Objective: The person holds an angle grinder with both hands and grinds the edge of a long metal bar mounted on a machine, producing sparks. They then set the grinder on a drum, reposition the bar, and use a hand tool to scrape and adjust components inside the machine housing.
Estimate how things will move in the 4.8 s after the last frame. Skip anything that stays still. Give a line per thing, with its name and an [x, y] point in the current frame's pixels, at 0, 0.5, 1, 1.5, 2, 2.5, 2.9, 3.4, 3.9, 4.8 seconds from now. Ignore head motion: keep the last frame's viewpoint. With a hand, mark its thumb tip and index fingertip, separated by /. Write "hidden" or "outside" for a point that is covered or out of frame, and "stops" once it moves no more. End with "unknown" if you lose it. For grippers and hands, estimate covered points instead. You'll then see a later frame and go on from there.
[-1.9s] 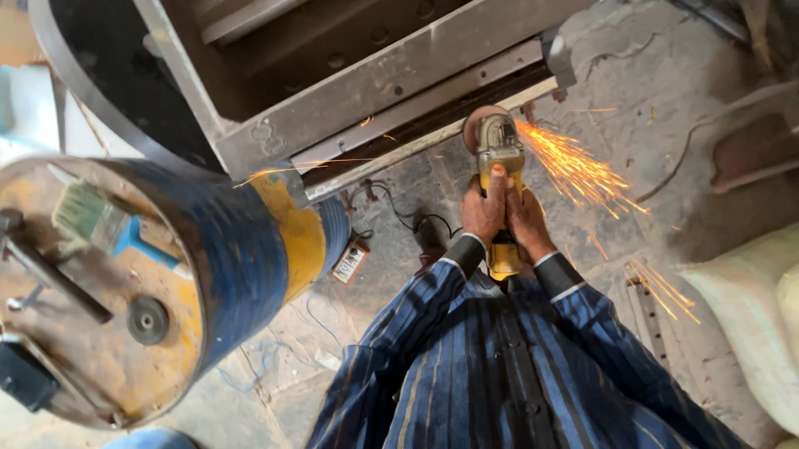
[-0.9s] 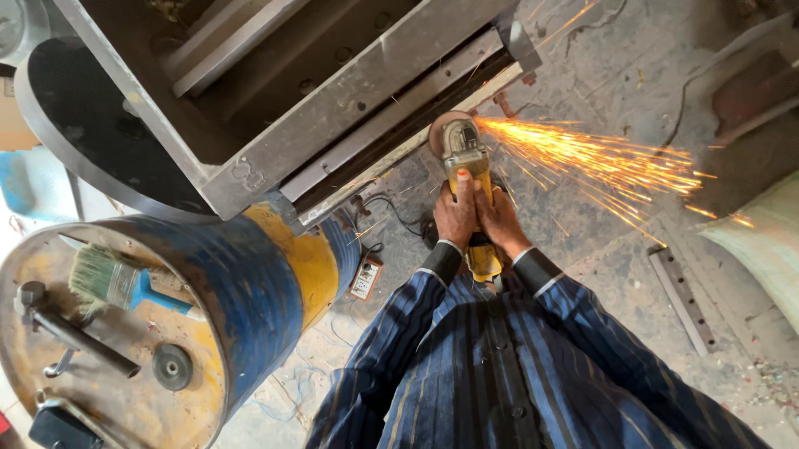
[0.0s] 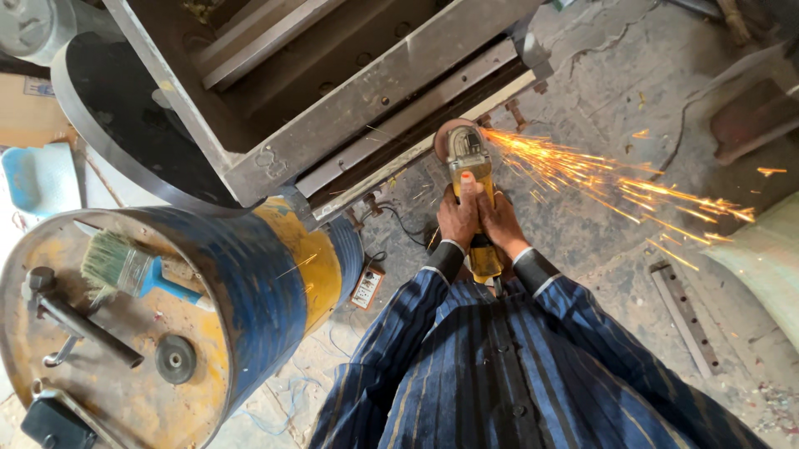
yellow angle grinder: [473, 190] [466, 194] [463, 198] [454, 200] [448, 204] [442, 206] [436, 211] [429, 213] [420, 217] [412, 222]
left hand: [469, 177]/[463, 181] [460, 180]/[456, 186] [457, 185]/[453, 189] [448, 187]/[445, 192] [441, 192]/[439, 196] [436, 194]/[433, 200] [429, 199]/[429, 205] [420, 203]/[422, 205] [412, 207]/[414, 205] [403, 214]/[407, 212]
right hand: [476, 181]/[477, 194] [466, 186]/[469, 202] [462, 190]/[467, 206] [455, 193]/[459, 208] [447, 199]/[450, 213] [442, 202]/[442, 216] [437, 207]/[436, 219] [427, 209]/[434, 222] [420, 212]/[427, 224] [410, 217]/[417, 226]

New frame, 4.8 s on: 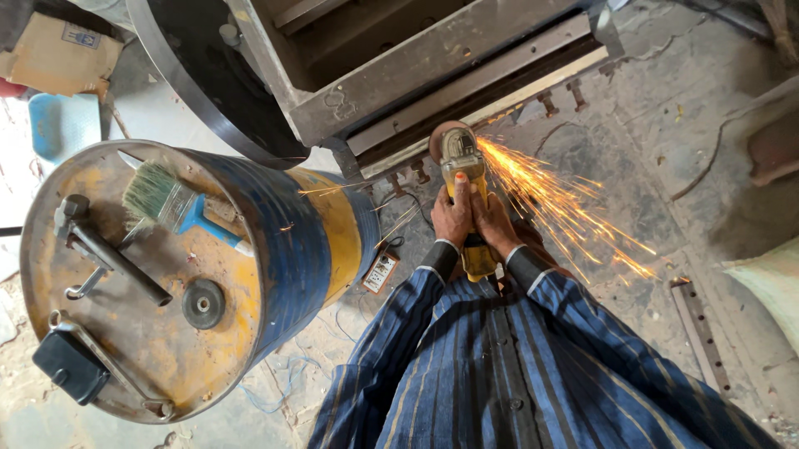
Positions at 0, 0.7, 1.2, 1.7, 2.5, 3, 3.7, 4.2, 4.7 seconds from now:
yellow angle grinder: [466, 188] [457, 191] [450, 195] [442, 199] [423, 206] [430, 216] [523, 184] [475, 189] [528, 157]
left hand: [461, 176]/[459, 179] [452, 180]/[450, 183] [444, 183]/[444, 186] [435, 188]/[437, 193] [414, 197]/[418, 201] [426, 227]/[420, 213] [502, 268]/[498, 232] [470, 177]/[478, 173] [528, 142]/[530, 143]
right hand: [467, 181]/[468, 196] [458, 185]/[460, 200] [452, 190]/[451, 202] [445, 195]/[451, 209] [428, 204]/[429, 216] [432, 212]/[436, 220] [525, 177]/[512, 187] [475, 192]/[481, 192] [529, 161]/[533, 164]

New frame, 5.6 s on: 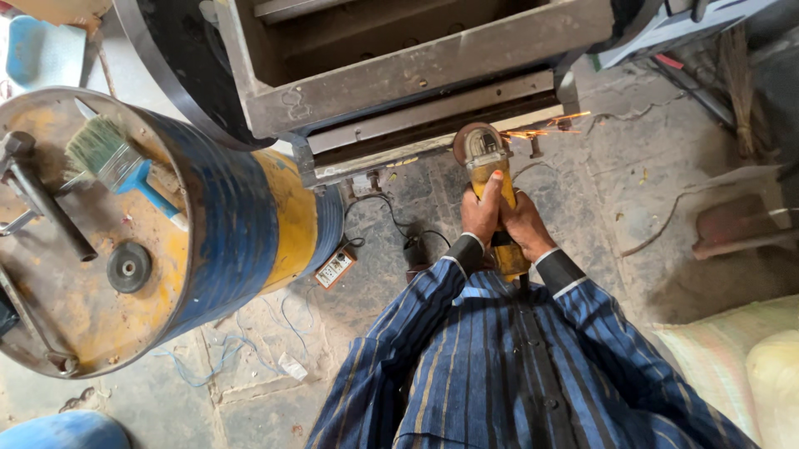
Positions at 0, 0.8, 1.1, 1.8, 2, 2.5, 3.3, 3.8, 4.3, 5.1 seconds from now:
yellow angle grinder: [493, 190] [456, 187] [394, 191] [59, 276] [19, 285] [14, 268] [55, 299] stops
long metal bar with holes: [439, 136] [439, 136] [439, 136] [439, 136] [439, 136] [439, 136] [432, 151] [437, 148] [434, 151] [425, 167]
left hand: [497, 176]/[491, 181] [453, 176]/[456, 177] [402, 193]/[395, 183] [49, 302]/[71, 271] [39, 329]/[57, 309] [92, 391]/[86, 378] [374, 186]/[372, 159] [420, 158]/[413, 148] [427, 156]/[428, 138] [422, 181]/[409, 161]
right hand: [492, 192]/[491, 200] [452, 193]/[454, 197] [396, 214]/[410, 191] [79, 326]/[84, 279] [52, 316]/[62, 272] [44, 311]/[36, 268] [469, 167]/[472, 144] [481, 150]/[476, 141] [455, 151]/[455, 144] [451, 178]/[446, 169]

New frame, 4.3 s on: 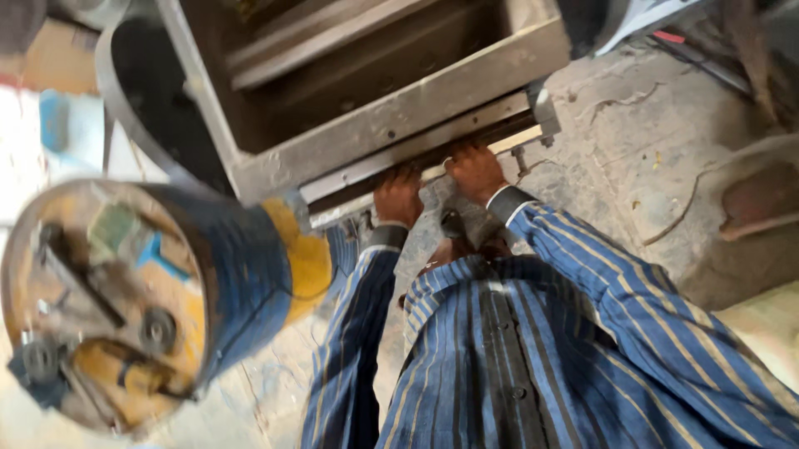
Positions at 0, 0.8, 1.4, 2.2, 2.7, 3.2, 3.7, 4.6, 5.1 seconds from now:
long metal bar with holes: [431, 171] [413, 202] [413, 204] [432, 166] [434, 162] [432, 160] [433, 158] [434, 174] [454, 199]
left hand: [422, 180]/[420, 163] [421, 204]/[406, 186] [403, 203]/[404, 187] [374, 198]/[367, 180] [358, 204]/[349, 187] [342, 206]/[338, 190] [306, 198]/[289, 217] [336, 191]/[328, 199] [342, 237]/[342, 234]
right hand: [449, 171]/[449, 163] [449, 198]/[444, 190] [455, 193]/[450, 184] [424, 178]/[418, 168] [445, 168]/[440, 160] [465, 158]/[464, 155] [530, 113]/[554, 110] [521, 111]/[520, 115] [588, 173]/[586, 169]

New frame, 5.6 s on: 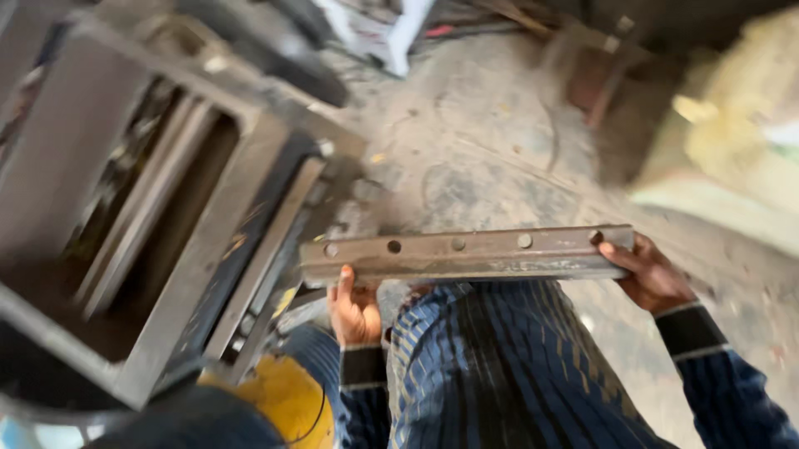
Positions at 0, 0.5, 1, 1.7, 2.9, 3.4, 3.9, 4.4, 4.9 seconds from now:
long metal bar with holes: [467, 254] [597, 174] outside outside hidden hidden hidden hidden hidden
left hand: [345, 274]/[341, 266] [463, 154]/[470, 149] [461, 91]/[462, 87] [493, 76]/[484, 90] [485, 85]/[482, 92] [379, 222]/[371, 218] [268, 301]/[261, 298] [147, 434]/[172, 430] outside
right hand: [604, 247]/[597, 236] [747, 187]/[732, 186] outside outside [489, 30]/[488, 23] outside/[298, 4] [55, 232]/[4, 245] [25, 394]/outside outside

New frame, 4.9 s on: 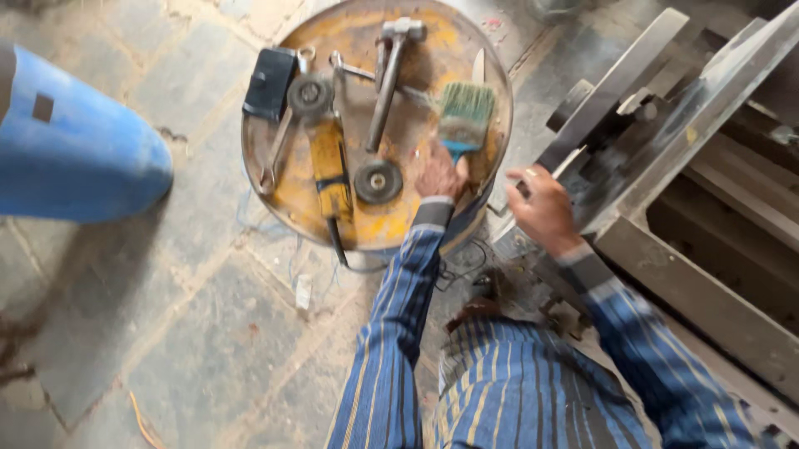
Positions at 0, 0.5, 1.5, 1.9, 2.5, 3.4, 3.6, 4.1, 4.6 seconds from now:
paintbrush with blue handle: [461, 135] [413, 153] [415, 167] stops
flat steel scraper blade: [478, 69] [478, 69] [755, 152] [763, 129] [756, 152] outside outside outside outside
left hand: [463, 161]/[429, 131] [411, 187]/[399, 156] [723, 273]/[714, 261] [725, 272]/[716, 263] [719, 275]/[710, 268] [719, 279]/[708, 272] [717, 280]/[707, 274] [715, 235]/[731, 217] [740, 179]/[743, 174]
right hand: [506, 189]/[508, 176] [475, 146]/[500, 132] [734, 174]/[736, 176] [731, 156]/[730, 150] [748, 161]/[748, 161] outside outside [778, 178]/[778, 163] outside

